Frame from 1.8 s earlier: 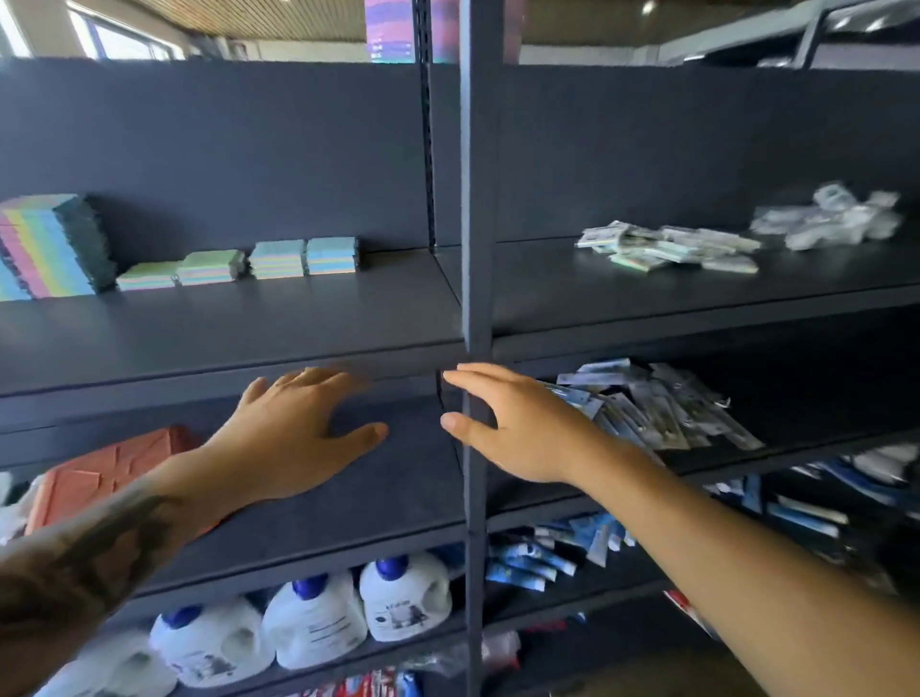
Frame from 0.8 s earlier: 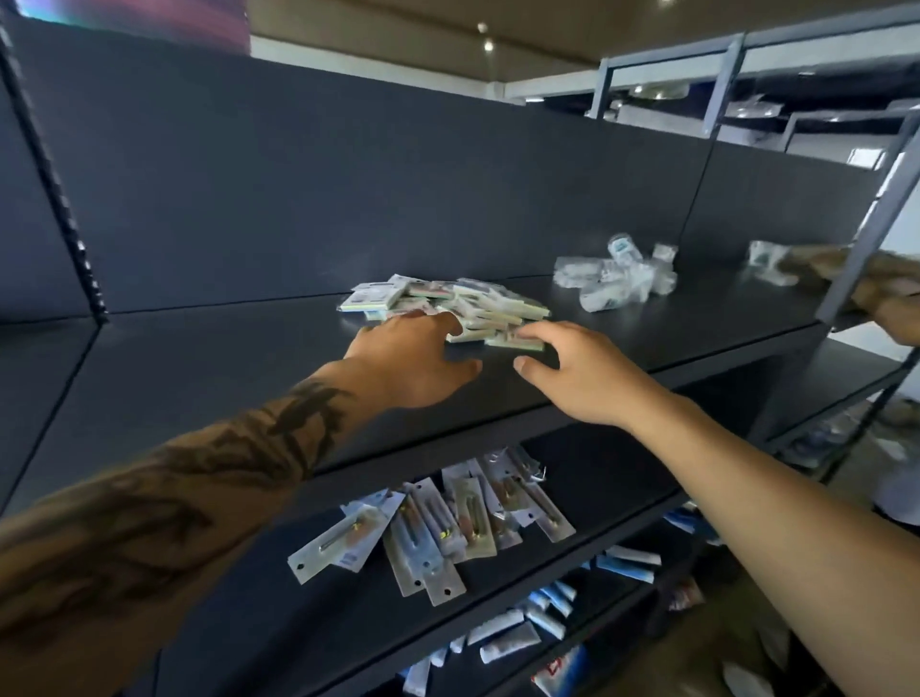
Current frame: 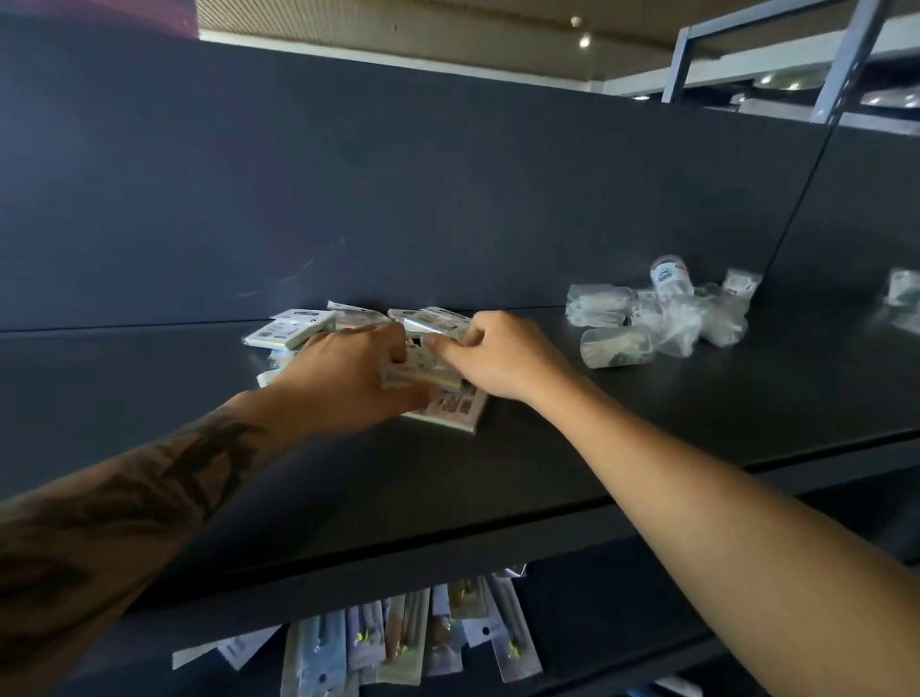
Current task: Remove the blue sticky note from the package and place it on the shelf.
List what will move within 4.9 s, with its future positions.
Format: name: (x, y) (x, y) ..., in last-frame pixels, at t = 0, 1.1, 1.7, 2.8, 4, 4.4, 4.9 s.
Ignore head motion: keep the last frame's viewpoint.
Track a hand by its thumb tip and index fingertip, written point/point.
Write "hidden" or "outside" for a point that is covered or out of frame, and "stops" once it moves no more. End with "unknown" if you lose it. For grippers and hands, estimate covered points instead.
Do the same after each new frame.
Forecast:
blue sticky note pack: (448, 339) (412, 387) hidden hidden outside hidden hidden
blue sticky note pack: (417, 369) (300, 406) hidden hidden outside stops
left hand: (431, 397)/(399, 370) (328, 428)/(289, 375) unknown
right hand: (425, 336)/(470, 359) (402, 385)/(419, 365) outside outside outside outside outside

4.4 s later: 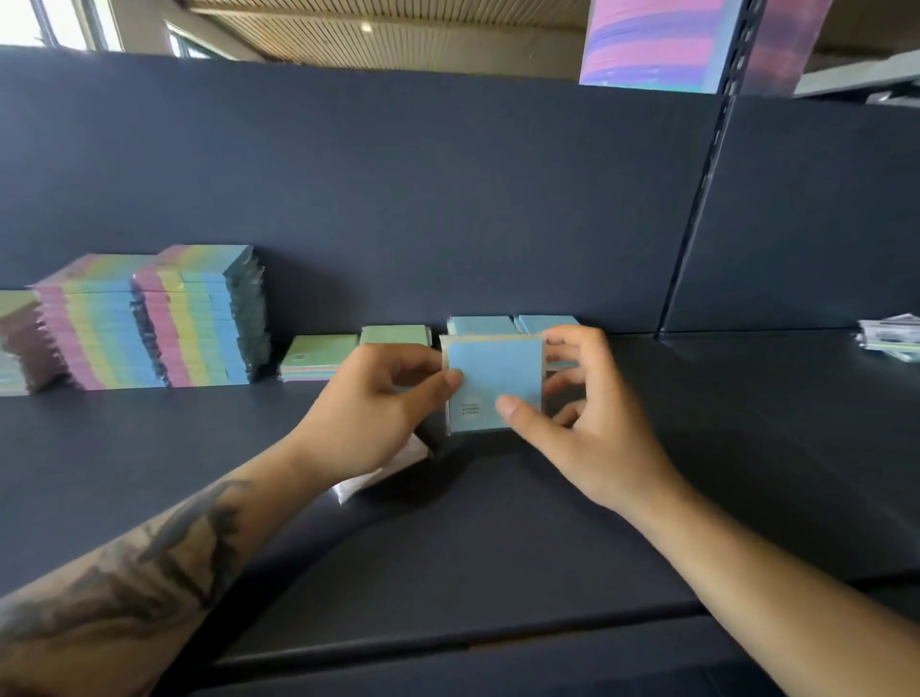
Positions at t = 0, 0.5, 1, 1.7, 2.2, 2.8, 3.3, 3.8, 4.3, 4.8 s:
blue sticky note pack: (493, 382) (489, 404) (491, 329) (483, 323) stops
blue sticky note pack: (382, 469) (382, 469) (382, 469) (382, 469) (372, 451) (419, 395) (412, 375) (462, 391) (561, 327) (550, 324)
left hand: (462, 373)/(463, 392) (462, 384)/(450, 418) (448, 392)/(441, 413) (389, 377)/(402, 364) (338, 410)/(374, 407) (390, 387)/(370, 403) (392, 356)/(393, 380) (431, 384)/(434, 411) (466, 445)/(452, 404) (462, 444)/(451, 404)
right hand: (502, 407)/(536, 348) (477, 459)/(480, 385) (482, 351)/(481, 319) (433, 373)/(434, 346) (355, 506)/(378, 438) (436, 376)/(446, 383) (412, 422)/(414, 344) (463, 439)/(446, 362) (571, 360)/(559, 325) (560, 347)/(543, 330)

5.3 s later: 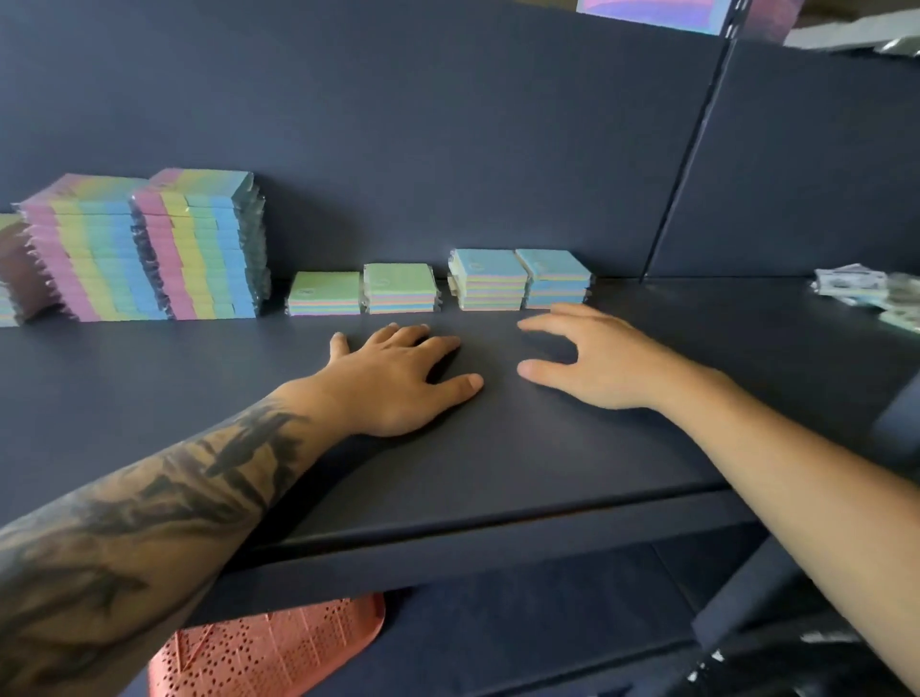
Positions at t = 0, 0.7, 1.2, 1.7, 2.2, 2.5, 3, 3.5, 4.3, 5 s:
blue sticky note pack: hidden hidden hidden outside outside outside outside outside (580, 573) (441, 356)
blue sticky note pack: hidden hidden hidden outside outside outside outside outside (843, 538) (564, 349)
left hand: (481, 373)/(460, 340) outside/(880, 485) outside outside outside outside outside outside (615, 572)/(505, 472) (470, 379)/(429, 345)
right hand: (523, 364)/(519, 324) outside/(898, 525) outside outside outside outside outside outside (648, 532)/(568, 459) (548, 383)/(521, 350)

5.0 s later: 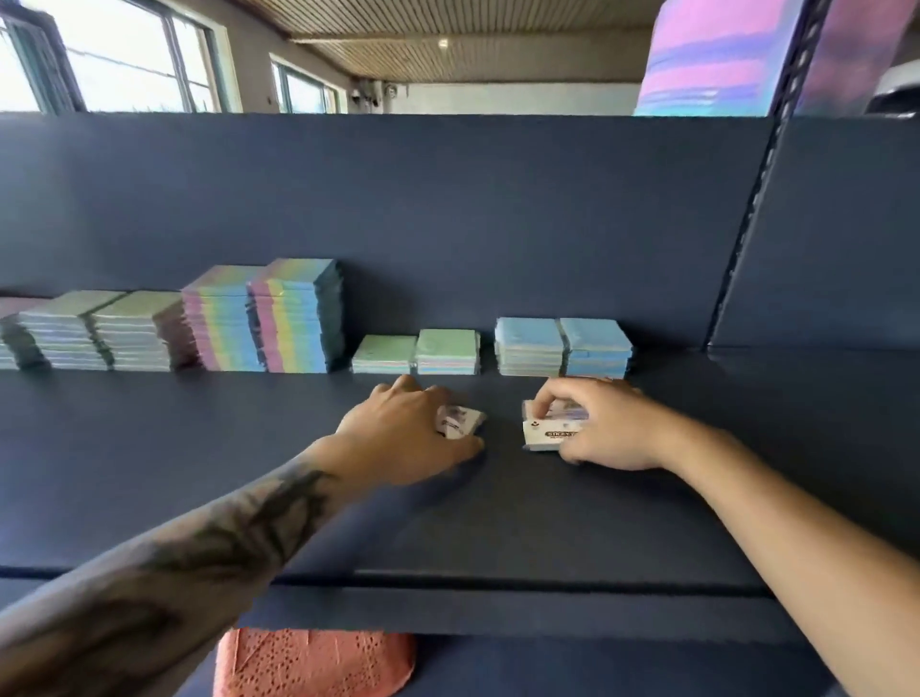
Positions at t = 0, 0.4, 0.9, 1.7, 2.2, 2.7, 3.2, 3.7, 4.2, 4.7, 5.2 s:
blue sticky note pack: (457, 421) (441, 434) (455, 403) (448, 405) (598, 340) (594, 328) stops
blue sticky note pack: (555, 427) (531, 397) (531, 397) (531, 397) (531, 397) (531, 397) (531, 397) (542, 417) (547, 403) (539, 407) (532, 337)
left hand: (485, 444)/(458, 408) (439, 462)/(449, 414) (431, 391)/(427, 411) (428, 382)/(423, 404) (501, 411)/(487, 397) (501, 423)/(493, 396) (503, 423)/(493, 397) (542, 453)/(548, 414) (534, 411)/(529, 420) (528, 402)/(516, 430) (500, 410)/(498, 408)
right hand: (561, 455)/(538, 420) (469, 407)/(458, 385) (449, 413)/(438, 395) (437, 443)/(442, 388) (593, 362)/(589, 323) (592, 343)/(582, 328) (597, 339)/(583, 309) (572, 452)/(563, 413) (574, 406)/(570, 388) (538, 462)/(555, 384) (532, 366)/(535, 312)

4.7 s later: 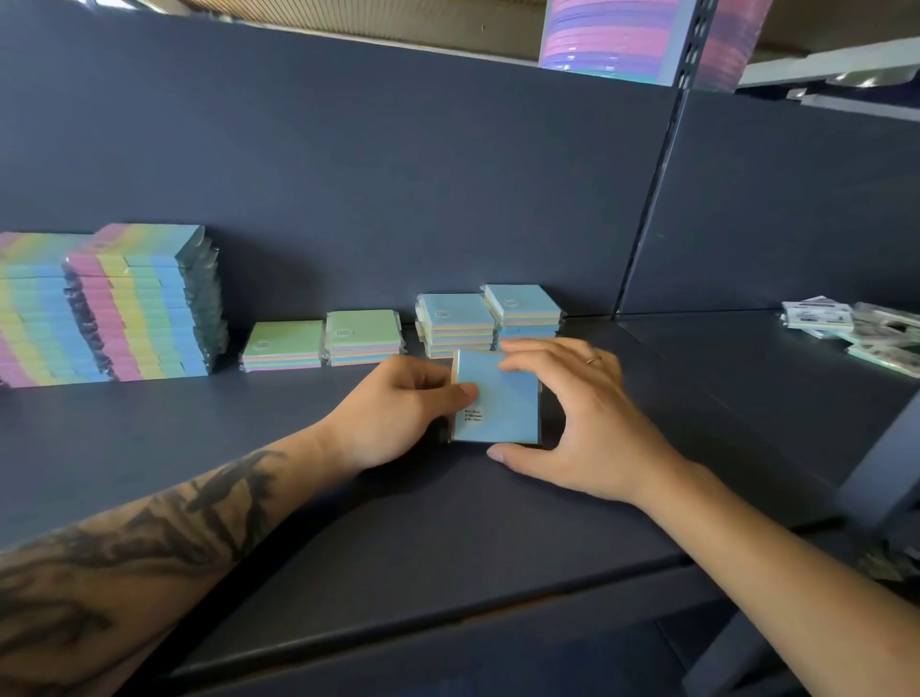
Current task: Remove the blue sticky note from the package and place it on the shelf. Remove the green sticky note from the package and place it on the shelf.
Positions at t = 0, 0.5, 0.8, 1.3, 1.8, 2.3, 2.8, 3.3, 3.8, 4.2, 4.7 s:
blue sticky note pack: (497, 397) (471, 316) (452, 307) (456, 301) stops
left hand: (475, 389)/(463, 422) (444, 402)/(434, 397) (450, 423)/(434, 384) (449, 420)/(433, 383) (574, 530)/(524, 454) outside outside outside outside outside outside
right hand: (493, 456)/(502, 367) (471, 348)/(469, 287) (457, 328)/(454, 299) (464, 344)/(466, 301) (607, 518)/(585, 449) outside outside outside outside outside outside

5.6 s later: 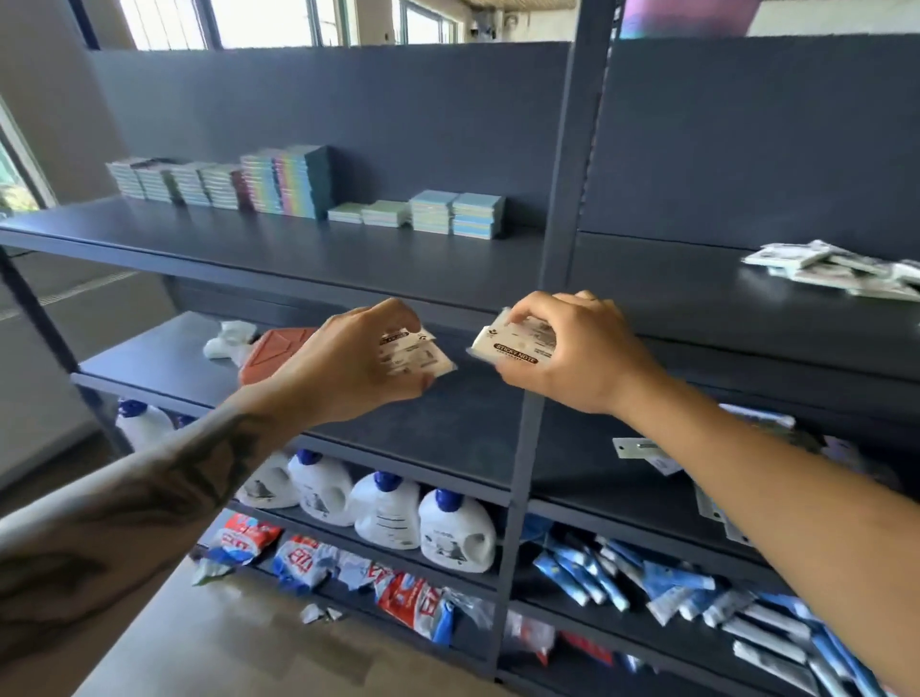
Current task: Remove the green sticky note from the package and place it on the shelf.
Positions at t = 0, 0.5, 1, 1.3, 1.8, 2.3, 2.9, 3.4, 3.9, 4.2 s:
green sticky note pack: (415, 354) (255, 359) (173, 275) (194, 255) (261, 232) (263, 225) (268, 207) (265, 210) (272, 193) (282, 204)
sticky note pack with white label: (515, 341) (293, 316) (209, 244) (229, 233) (275, 222) (261, 211) stops
left hand: (431, 378)/(419, 329) (260, 380)/(248, 335) (179, 282)/(167, 252) (197, 263)/(190, 231) (252, 240)/(265, 215) (252, 237)/(274, 216) (255, 194)/(263, 204) (245, 188)/(259, 187) (256, 184)/(267, 192) (270, 201)/(279, 205)
right hand: (501, 362)/(509, 327) (276, 333)/(301, 305) (192, 255)/(210, 238) (215, 243)/(230, 229) (273, 236)/(283, 224) (268, 221)/(277, 213) (272, 209)/(271, 201) (266, 204)/(275, 190) (256, 214)/(265, 176) (266, 221)/(284, 197)

